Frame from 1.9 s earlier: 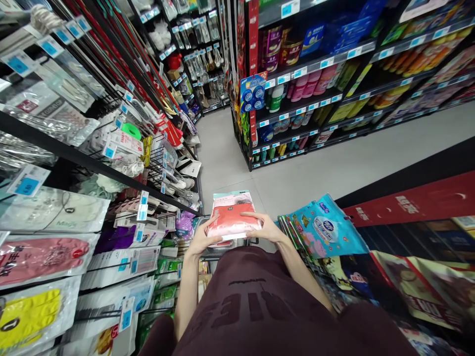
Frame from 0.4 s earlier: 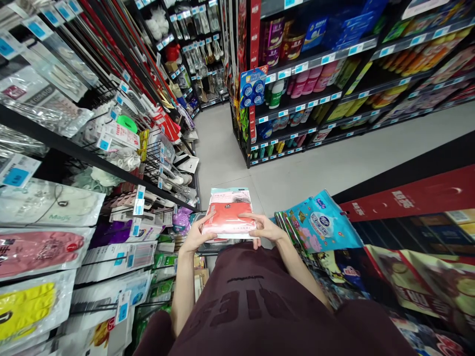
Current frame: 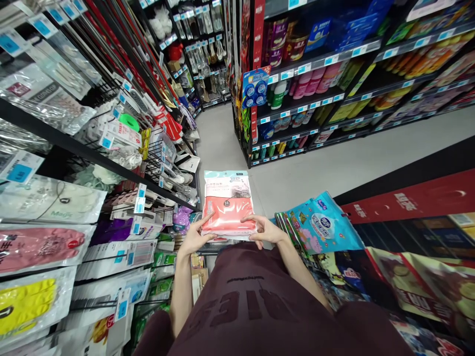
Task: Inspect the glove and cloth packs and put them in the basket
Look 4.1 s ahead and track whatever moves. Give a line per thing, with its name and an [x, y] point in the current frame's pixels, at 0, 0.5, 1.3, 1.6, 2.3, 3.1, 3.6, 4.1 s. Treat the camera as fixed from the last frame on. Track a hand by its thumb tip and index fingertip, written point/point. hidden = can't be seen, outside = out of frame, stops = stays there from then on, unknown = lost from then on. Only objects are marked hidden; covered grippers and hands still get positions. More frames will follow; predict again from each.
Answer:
red rubber glove packs: [228, 206] [229, 201] [232, 205] [233, 208] [224, 217] [231, 221] [232, 223] [229, 225]
right hand: [249, 239]/[239, 220] [246, 238]/[241, 210] [245, 231]/[243, 210] [246, 234]/[242, 215] [242, 236]/[238, 214] [239, 230]/[241, 211] [241, 233]/[242, 213] [238, 234]/[239, 216]

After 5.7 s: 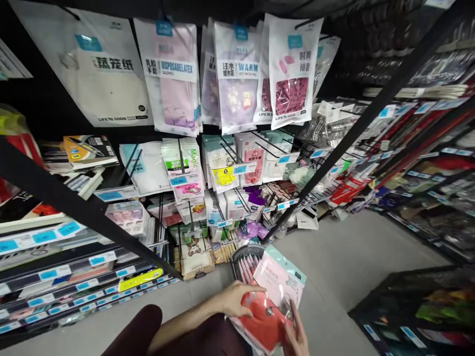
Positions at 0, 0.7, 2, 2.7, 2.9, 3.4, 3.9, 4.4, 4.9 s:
red rubber glove packs: [270, 302] [204, 326] [193, 344] [192, 340] [190, 343] [191, 340] [193, 340] stops
left hand: [255, 323]/[264, 291] [189, 324]/[203, 302] [177, 332]/[188, 317] [178, 328]/[188, 315] [179, 329]/[192, 309] [179, 325]/[194, 301] [181, 327]/[196, 302] [181, 326]/[190, 330] [181, 325]/[189, 330]
right hand: [290, 319]/[291, 300] [237, 324]/[235, 316] [225, 337]/[223, 332] [221, 341]/[221, 331] [219, 344]/[223, 334] [215, 341]/[222, 332] [213, 348]/[226, 334] [209, 348]/[222, 337] [203, 348]/[220, 337]

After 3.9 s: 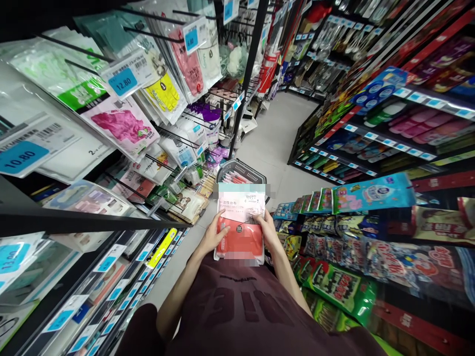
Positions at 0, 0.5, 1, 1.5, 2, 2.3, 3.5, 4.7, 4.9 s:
red rubber glove packs: [240, 224] [241, 225] [239, 224] [239, 224] [239, 225] [238, 224] [235, 227] [219, 220] [216, 223]
left hand: [228, 227]/[225, 210] [228, 227]/[234, 225] [227, 228]/[233, 226] [226, 227]/[227, 214] [227, 227]/[233, 226] [226, 229]/[224, 212] [231, 235]/[214, 209] [192, 212]/[197, 214] [187, 214]/[192, 217]
right hand: [255, 215]/[255, 205] [253, 216]/[255, 208] [249, 221]/[253, 209] [253, 217]/[253, 208] [250, 219]/[254, 208] [247, 218]/[252, 205] [246, 232]/[248, 211] [227, 215]/[227, 209] [222, 217]/[222, 213]

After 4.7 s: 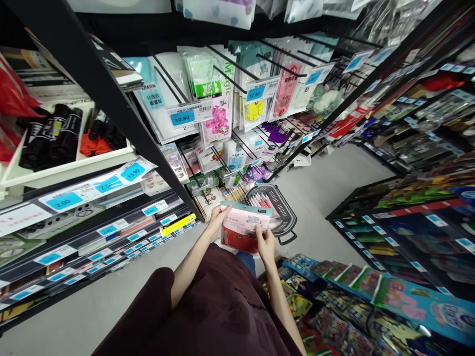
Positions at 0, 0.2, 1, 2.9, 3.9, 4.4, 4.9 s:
red rubber glove packs: [245, 227] [240, 228] [213, 197] [201, 174] [189, 166] stops
left hand: [231, 206]/[232, 210] [225, 205]/[226, 211] [196, 196]/[199, 198] [197, 161]/[187, 160] [216, 222]/[216, 224] [212, 248]/[213, 251] [252, 229]/[253, 232]
right hand: [258, 227]/[258, 222] [252, 225]/[251, 222] [245, 240]/[245, 240] unknown

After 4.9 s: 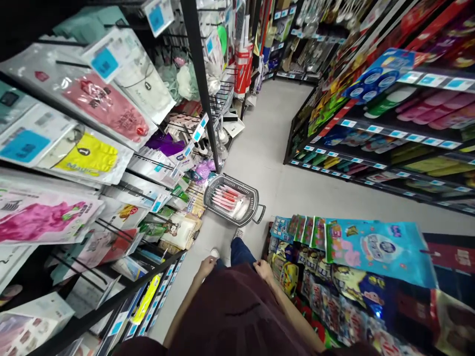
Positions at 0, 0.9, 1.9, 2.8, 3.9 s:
left hand: [214, 261]/[217, 261] [225, 237]/[227, 237] [227, 238]/[226, 231] [230, 232]/[228, 227] [228, 233]/[226, 227]
right hand: [256, 264]/[254, 268] [260, 244]/[262, 247] [241, 207]/[242, 207] [239, 211]/[242, 211] [239, 214]/[239, 212]

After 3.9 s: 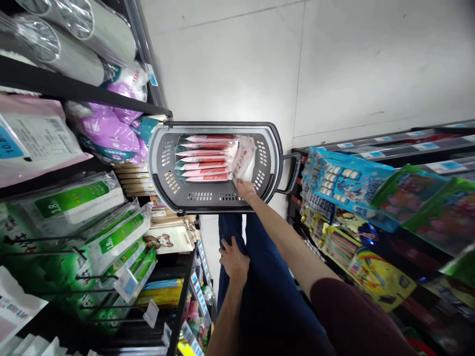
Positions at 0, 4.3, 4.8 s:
white disposable glove packs: [244, 160] outside outside

